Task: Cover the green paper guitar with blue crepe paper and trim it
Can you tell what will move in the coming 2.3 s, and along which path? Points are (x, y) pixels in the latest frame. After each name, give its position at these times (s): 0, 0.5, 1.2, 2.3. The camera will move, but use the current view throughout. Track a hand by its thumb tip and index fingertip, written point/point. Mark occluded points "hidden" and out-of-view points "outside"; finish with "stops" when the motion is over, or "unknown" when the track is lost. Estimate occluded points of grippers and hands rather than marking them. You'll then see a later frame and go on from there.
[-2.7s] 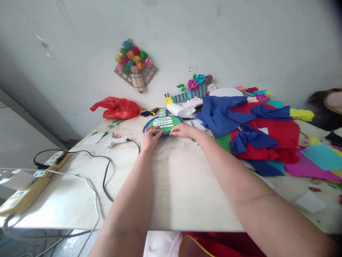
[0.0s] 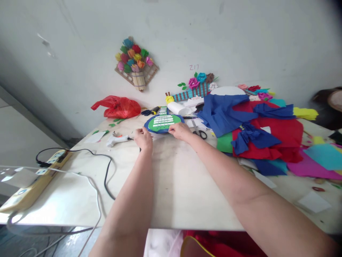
left hand: (144, 127)/(147, 129) (161, 134)/(159, 130) (159, 133)/(157, 129) (158, 133)/(157, 127)

